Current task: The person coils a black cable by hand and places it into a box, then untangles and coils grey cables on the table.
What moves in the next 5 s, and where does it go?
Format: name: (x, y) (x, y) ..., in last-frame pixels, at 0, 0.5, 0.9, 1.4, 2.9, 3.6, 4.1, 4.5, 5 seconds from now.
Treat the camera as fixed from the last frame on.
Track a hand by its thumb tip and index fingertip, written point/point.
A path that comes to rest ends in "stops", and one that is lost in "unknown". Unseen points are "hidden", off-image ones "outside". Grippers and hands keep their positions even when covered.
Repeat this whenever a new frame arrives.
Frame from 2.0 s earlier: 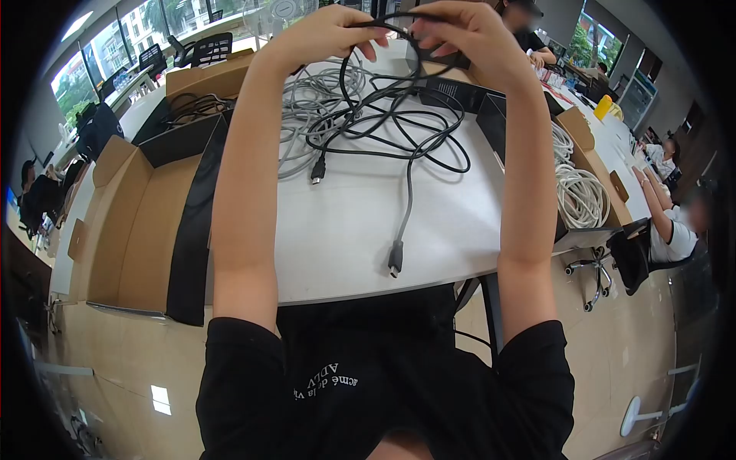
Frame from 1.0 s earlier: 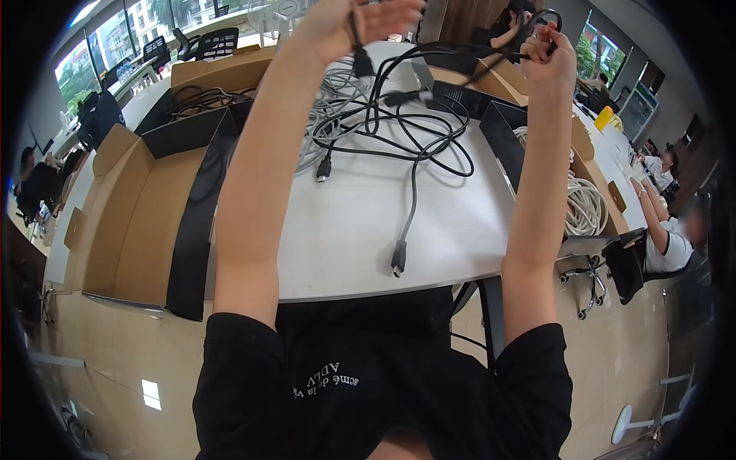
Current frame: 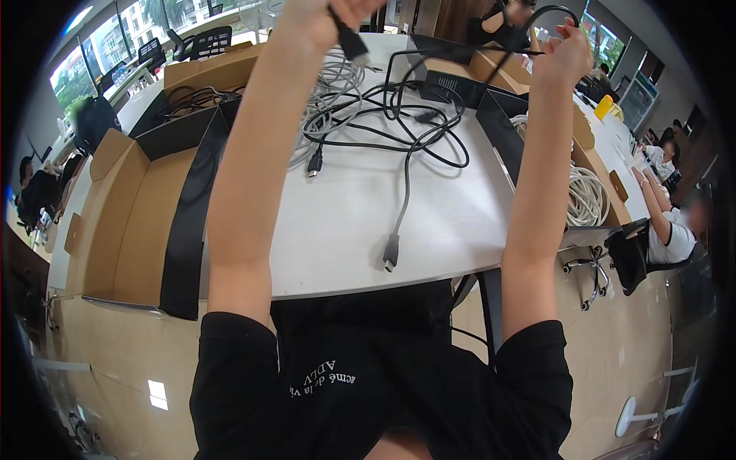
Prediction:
black HDMI cable: (517, 40) (468, 31) (459, 23) (483, 21) (461, 23) (447, 10) (423, 7) (339, 24) (323, 25)
left hand: outside outside outside/(453, 8) outside (423, 52)/(404, 36) (382, 45)/(354, 54) (342, 32)/(324, 38) (355, 35)/(345, 53) (349, 34)/(360, 47)
right hand: (571, 31)/(565, 22) (539, 7)/outside outside (529, 6)/(542, 5) (549, 11)/(556, 27) (562, 14)/(567, 26) (534, 6)/(525, 1) outside (333, 54)/(339, 40)

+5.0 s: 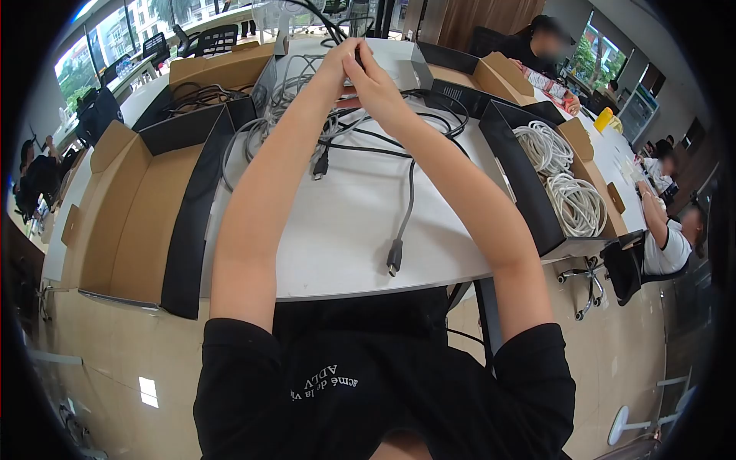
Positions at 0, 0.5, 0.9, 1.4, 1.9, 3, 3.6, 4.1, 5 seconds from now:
black HDMI cable: (336, 29) (312, 41) (344, 18) (301, 67) (387, 36) (444, 73) (453, 74) (467, 75) (467, 75)
black HDMI cable: (405, 152) (405, 152) (405, 152) (405, 152) (405, 152) (405, 152) (405, 152) (415, 127) (409, 94)
left hand: (361, 40)/(371, 53) (368, 31)/(395, 29) (409, 35)/(420, 34) outside/(212, 13) (319, 25)/(326, 45) (455, 108)/(449, 84) (418, 106)/(404, 96) (397, 147)/(383, 134) outside
right hand: (346, 59)/(351, 45) (384, 39)/(371, 41) (401, 63)/(396, 71) (347, 105)/(340, 115) (441, 49)/(439, 56) (438, 90)/(443, 101) (429, 100)/(440, 101) (429, 116)/(425, 113) (465, 83)/(460, 88)

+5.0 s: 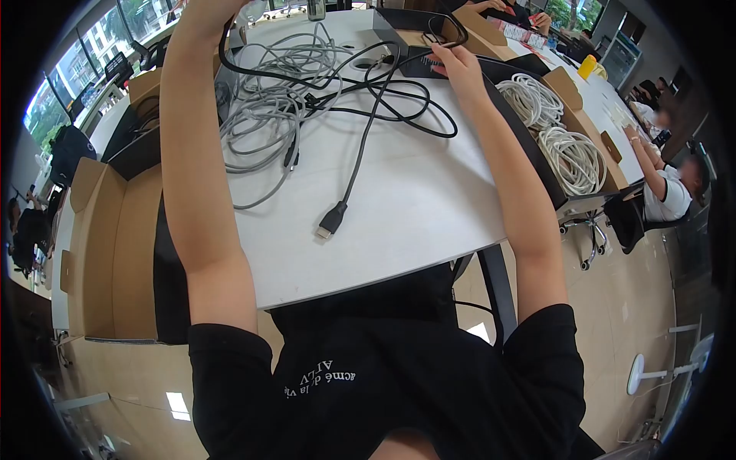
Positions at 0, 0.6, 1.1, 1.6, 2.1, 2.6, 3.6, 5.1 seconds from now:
black HDMI cable: (374, 63) (371, 58) (456, 63) (470, 36) (437, 10) (429, 46) (309, 52) (439, 30)
left hand: outside outside (319, 14)/(310, 3) (456, 12)/outside outside unknown
right hand: (436, 42)/(431, 49) (390, 72)/(388, 64) (489, 19)/(471, 16) (508, 20)/(484, 23) (472, 22)/(446, 21) (393, 62)/(373, 6) (351, 141)/(350, 111) (429, 44)/(437, 49)

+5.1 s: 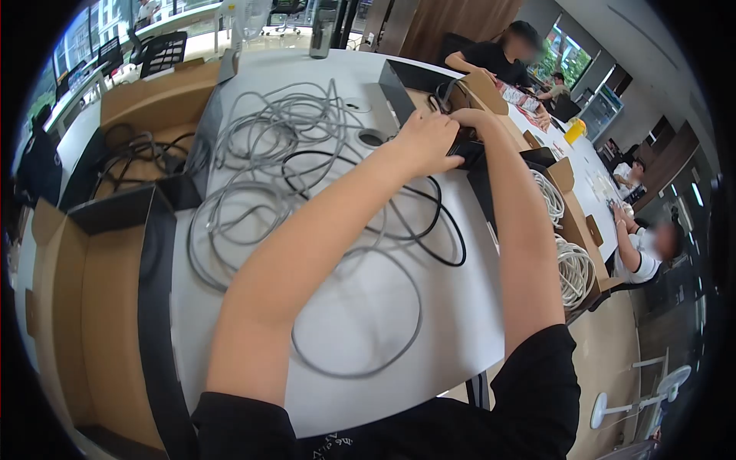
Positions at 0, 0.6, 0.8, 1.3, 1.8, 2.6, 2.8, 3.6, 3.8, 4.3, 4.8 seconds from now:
black HDMI cable: (458, 106) (446, 103) (441, 101) (440, 102) (449, 111) (482, 151) stops
black HDMI cable: (403, 207) (403, 207) (403, 207) (403, 207) (380, 203) (380, 223) (397, 211) (557, 214) (567, 206) (501, 208) (474, 231)
left hand: (458, 161)/(453, 128) (463, 164)/(433, 147) (468, 162)/(434, 147) (460, 160)/(440, 144) (400, 129)/(383, 119) (446, 128)/(351, 72) (427, 117)/(362, 85) (465, 195)/(430, 124) (446, 173)/(408, 126) (397, 40)/(391, 22) outside/(284, 2)
right hand: (444, 122)/(448, 126) (445, 90)/(465, 86) (420, 102)/(439, 95) (430, 105)/(433, 98) (383, 124)/(393, 133) (396, 218)/(388, 184) (408, 205)/(410, 184) (609, 151)/(603, 122) (627, 140)/(622, 113) (583, 91)/(570, 60) (514, 104)/(498, 77)

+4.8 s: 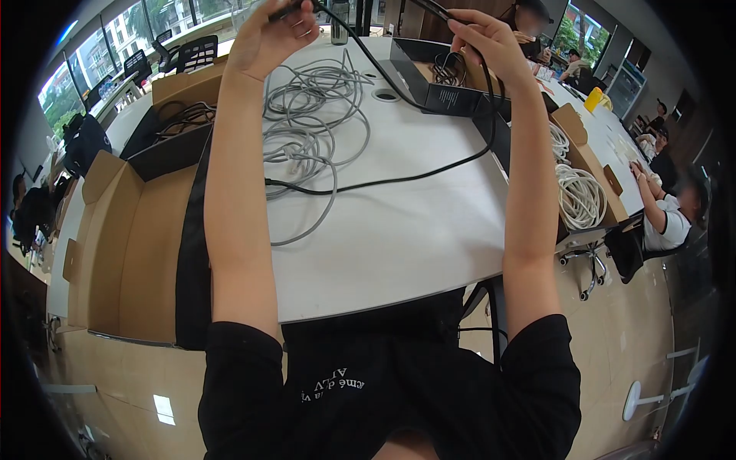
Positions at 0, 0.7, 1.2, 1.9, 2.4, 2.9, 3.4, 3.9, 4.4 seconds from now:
black HDMI cable: (443, 109) (405, 133) (326, 75) (343, 88) (339, 107) (380, 99) (365, 100) (402, 102) (402, 116)
right hand: (455, 26)/(445, 16) (391, 73)/(377, 74) (344, 101)/(355, 83) (459, 120)/(457, 121) (513, 90)/(510, 107) (472, 64)/(453, 86) (508, 63)/(489, 75) (408, 103)/(435, 60) (386, 131)/(394, 68)

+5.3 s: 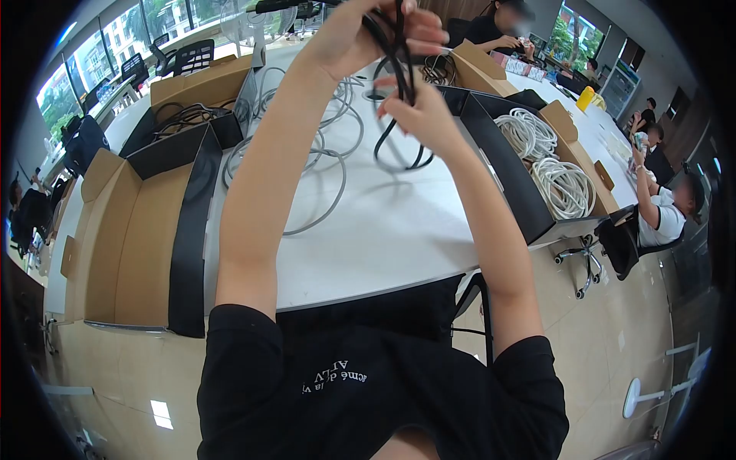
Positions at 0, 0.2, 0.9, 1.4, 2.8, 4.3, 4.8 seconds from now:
black HDMI cable: (400, 75) (401, 79) (364, 99) (378, 99) (372, 66) (419, 58) (418, 64)
left hand: outside/(404, 6) outside outside (338, 15)/(348, 27) (301, 37)/(322, 52) (333, 80)/(335, 86) (350, 84)/(347, 85)
right hand: (388, 102)/(379, 89) (391, 107)/(383, 71) (359, 123)/(360, 126) (377, 143)/(362, 119) (393, 85)/(396, 98) (407, 69)/(427, 62) (407, 81)/(413, 80)

